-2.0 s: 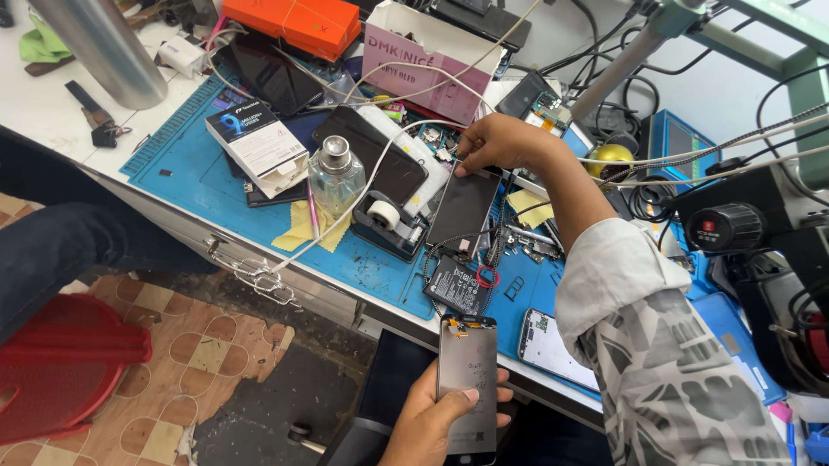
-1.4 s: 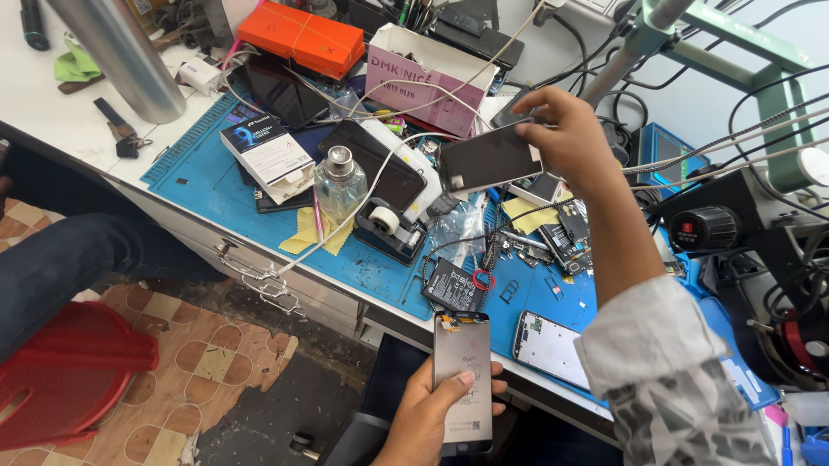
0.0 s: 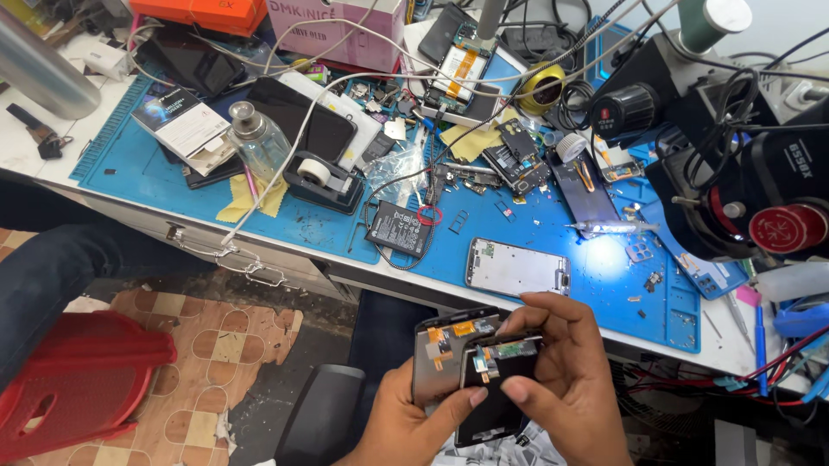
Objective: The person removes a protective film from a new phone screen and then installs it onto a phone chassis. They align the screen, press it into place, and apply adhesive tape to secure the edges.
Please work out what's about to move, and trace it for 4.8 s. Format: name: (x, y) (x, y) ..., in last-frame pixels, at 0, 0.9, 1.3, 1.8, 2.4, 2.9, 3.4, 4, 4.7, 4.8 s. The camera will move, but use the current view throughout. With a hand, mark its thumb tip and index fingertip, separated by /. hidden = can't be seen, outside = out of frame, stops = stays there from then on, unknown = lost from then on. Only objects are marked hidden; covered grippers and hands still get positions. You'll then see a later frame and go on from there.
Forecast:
gray-backed phone screen with orange flex cable: (446, 361) (453, 381) (451, 380) (452, 382) (450, 381) (463, 402) (466, 408) (467, 411) stops
black-backed phone screen with green circuit strip: (499, 391) (506, 412) (505, 410) (504, 411) (503, 415) (521, 416) (523, 415) (524, 451) stops
left hand: (475, 395)/(476, 359) (478, 420)/(486, 385) (476, 420)/(483, 380) (477, 421)/(483, 377) (479, 422)/(485, 377) (486, 434)/(500, 393) (488, 440)/(501, 388) (489, 458)/(504, 424) (498, 463)/(510, 430) (496, 461)/(510, 429)
right hand: (510, 381)/(529, 300) (485, 392)/(518, 331) (481, 387)/(522, 312) (480, 392)/(517, 315) (501, 390)/(514, 337) (497, 433)/(529, 352) (470, 424)/(497, 353) (483, 463)/(517, 357) (511, 445)/(537, 356) (510, 443)/(537, 351)

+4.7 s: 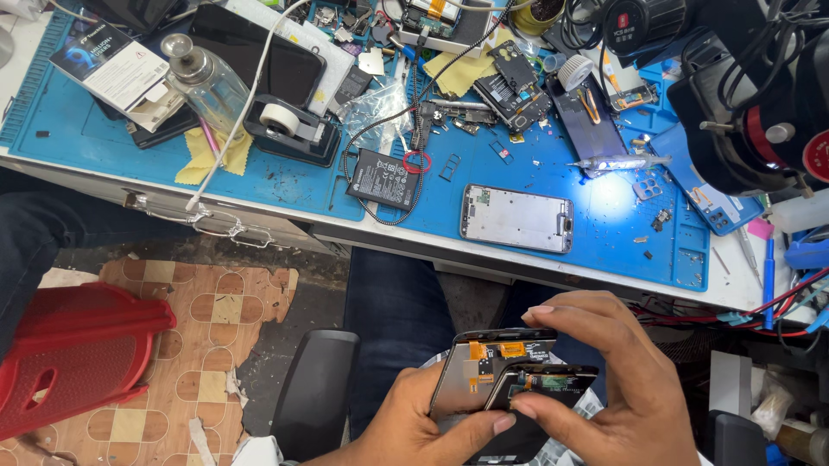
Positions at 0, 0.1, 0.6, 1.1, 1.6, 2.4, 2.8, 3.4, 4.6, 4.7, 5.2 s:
gray-backed phone screen with orange flex cable: (473, 377) (472, 375) (479, 389) (476, 387) (481, 385) (476, 389) (478, 388) (477, 388) (482, 391) stops
black-backed phone screen with green circuit strip: (535, 412) (534, 411) (537, 399) (532, 392) (526, 400) (520, 409) (520, 409) (520, 413) (521, 413) (521, 413) (519, 407)
left hand: (502, 421)/(514, 387) (501, 419)/(514, 385) (502, 420)/(515, 381) (498, 419)/(512, 382) (501, 418)/(512, 371) (501, 417)/(515, 372) (499, 418)/(512, 376) (502, 418)/(511, 366) (503, 420)/(507, 368) (503, 418)/(508, 368) (505, 422)/(521, 359)
right hand: (516, 404)/(543, 311) (516, 404)/(544, 308) (488, 411)/(510, 322) (480, 400)/(504, 325) (521, 411)/(522, 328) (490, 382)/(495, 332) (497, 380)/(496, 336) (494, 373)/(495, 332) (497, 382)/(495, 340) (499, 382)/(495, 342) (517, 395)/(510, 360)

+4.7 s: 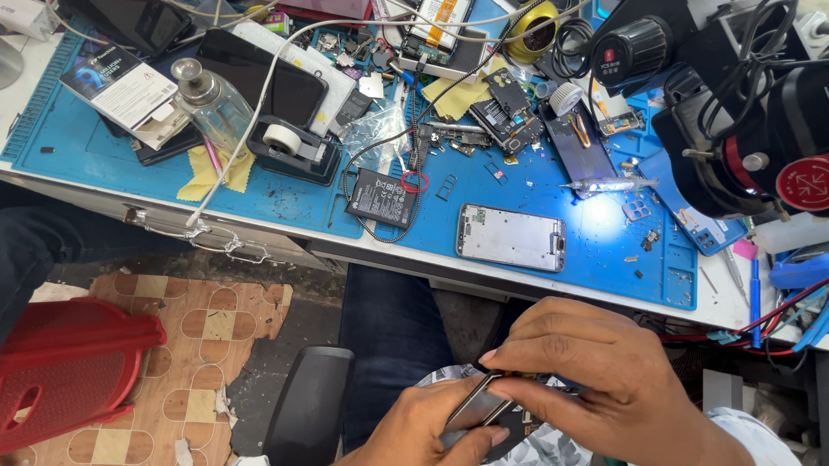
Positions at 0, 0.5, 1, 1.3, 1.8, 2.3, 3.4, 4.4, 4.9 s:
gray-backed phone screen with orange flex cable: (478, 408) (479, 413) (486, 426) (487, 427) (484, 412) (480, 403) stops
black-backed phone screen with green circuit strip: (516, 430) (514, 423) (513, 432) (516, 433) (523, 439) (516, 442) (515, 439) (520, 449) (521, 449)
left hand: (498, 435)/(503, 385) (500, 439)/(516, 375) (497, 439)/(516, 390) (500, 444)/(519, 393) (502, 450)/(515, 400) (498, 441)/(510, 390) (499, 439)/(512, 395) (500, 453)/(507, 417) (498, 449)/(510, 415)
right hand: (495, 397)/(492, 357) (512, 410)/(506, 375) (525, 432)/(524, 412) (525, 434)/(521, 413) (516, 401)/(509, 373) (502, 387)/(504, 358) (498, 391)/(500, 356) (515, 385)/(494, 370) (511, 389)/(509, 378)

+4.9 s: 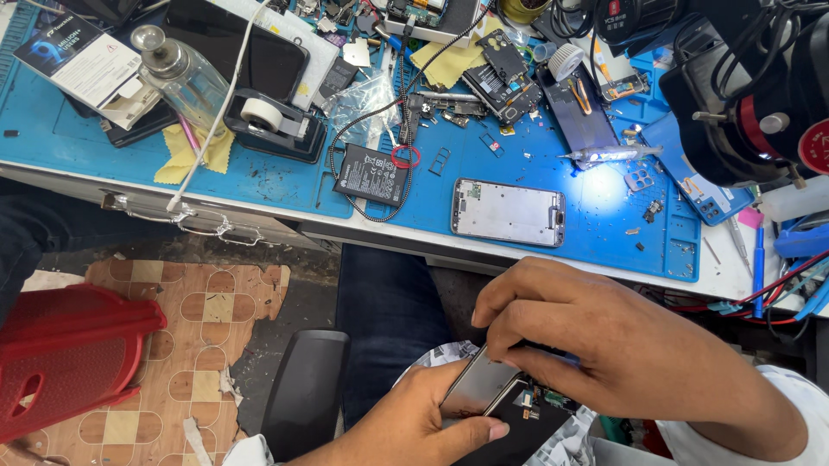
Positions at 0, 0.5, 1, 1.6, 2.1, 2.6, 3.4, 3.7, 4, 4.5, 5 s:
gray-backed phone screen with orange flex cable: (479, 384) (483, 382) (490, 391) (490, 382) (488, 369) (491, 373) (485, 374) (485, 373) (484, 372) (480, 374) (476, 373)
black-backed phone screen with green circuit strip: (519, 427) (515, 420) (520, 428) (513, 428) (511, 420) (506, 417) (500, 434) (502, 431) (500, 432) (500, 431) (497, 422)
left hand: (496, 428)/(509, 393) (494, 428)/(507, 393) (498, 439)/(507, 404) (494, 434)/(513, 386) (490, 421)/(513, 367) (490, 418)/(509, 367) (497, 428)/(502, 394) (494, 424)/(502, 390) (493, 425)/(505, 388) (493, 419)/(500, 384) (491, 415)/(501, 375)
right hand: (507, 370)/(505, 359) (510, 369)/(519, 357) (526, 379)/(525, 370) (525, 394)/(533, 371) (531, 341)/(531, 316) (541, 383)/(536, 304) (510, 362)/(516, 314) (510, 364)/(509, 317) (510, 391)/(512, 315) (493, 371)/(508, 317) (488, 361)/(489, 330)

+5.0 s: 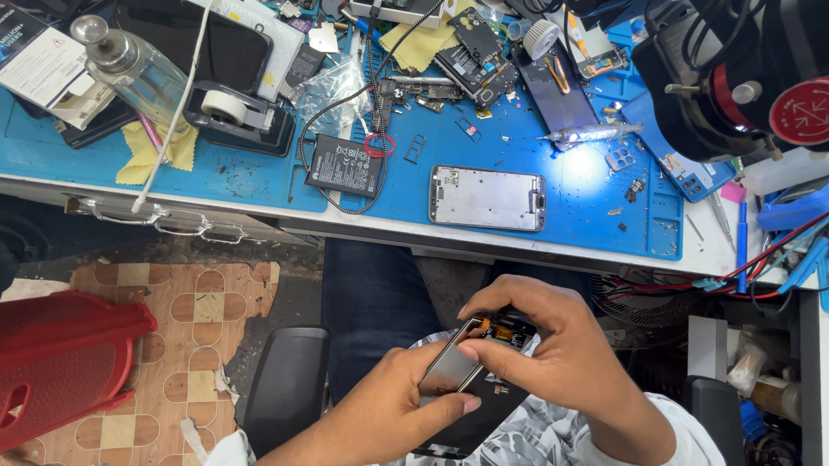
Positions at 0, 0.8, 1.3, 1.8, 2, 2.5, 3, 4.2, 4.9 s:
gray-backed phone screen with orange flex cable: (457, 362) (455, 358) (453, 354) (452, 354) (455, 353) (453, 351) (453, 353) (391, 314) (349, 301)
black-backed phone screen with green circuit strip: (481, 410) (480, 406) (477, 404) (476, 403) (480, 399) (478, 395) (477, 395) (457, 338) (481, 190)
left hand: (474, 404)/(484, 363) (474, 403)/(476, 375) (472, 399)/(481, 363) (473, 400)/(477, 368) (473, 395)/(477, 367) (471, 391)/(476, 364) (468, 393)/(466, 372) (432, 348)/(431, 309) (353, 314)/(376, 262)
right hand: (468, 351)/(468, 319) (471, 342)/(473, 333) (475, 326)/(462, 323) (473, 323)/(456, 317) (474, 319)/(459, 315) (472, 319)/(456, 317) (471, 322)/(456, 322) (461, 372)/(445, 350) (497, 229)/(483, 232)

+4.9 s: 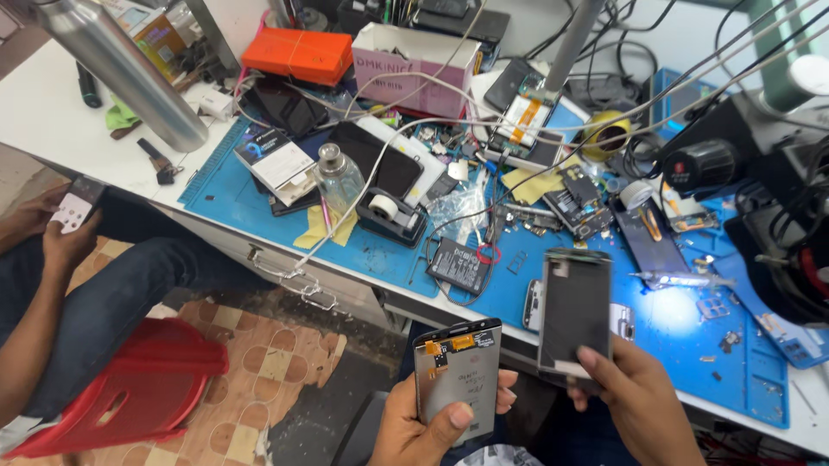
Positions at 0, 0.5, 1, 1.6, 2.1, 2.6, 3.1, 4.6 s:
gray-backed phone screen with orange flex cable: (459, 386) (471, 375) (475, 369) (483, 379) (490, 383) (488, 385) (487, 408) outside
black-backed phone screen with green circuit strip: (575, 315) (550, 226) (574, 166) (584, 176) (589, 181) (597, 180) (601, 190) (601, 190)
left hand: (466, 397)/(481, 358) (481, 376)/(495, 352) (487, 369)/(498, 345) (494, 379)/(508, 362) (498, 386)/(513, 369) (497, 384)/(513, 369) (498, 418)/(518, 395) outside
right hand: (587, 355)/(570, 354) (563, 235)/(554, 246) (582, 172)/(577, 180) (613, 197)/(608, 201) (629, 217)/(621, 205) (626, 217)/(618, 201) (640, 228)/(628, 213) outside

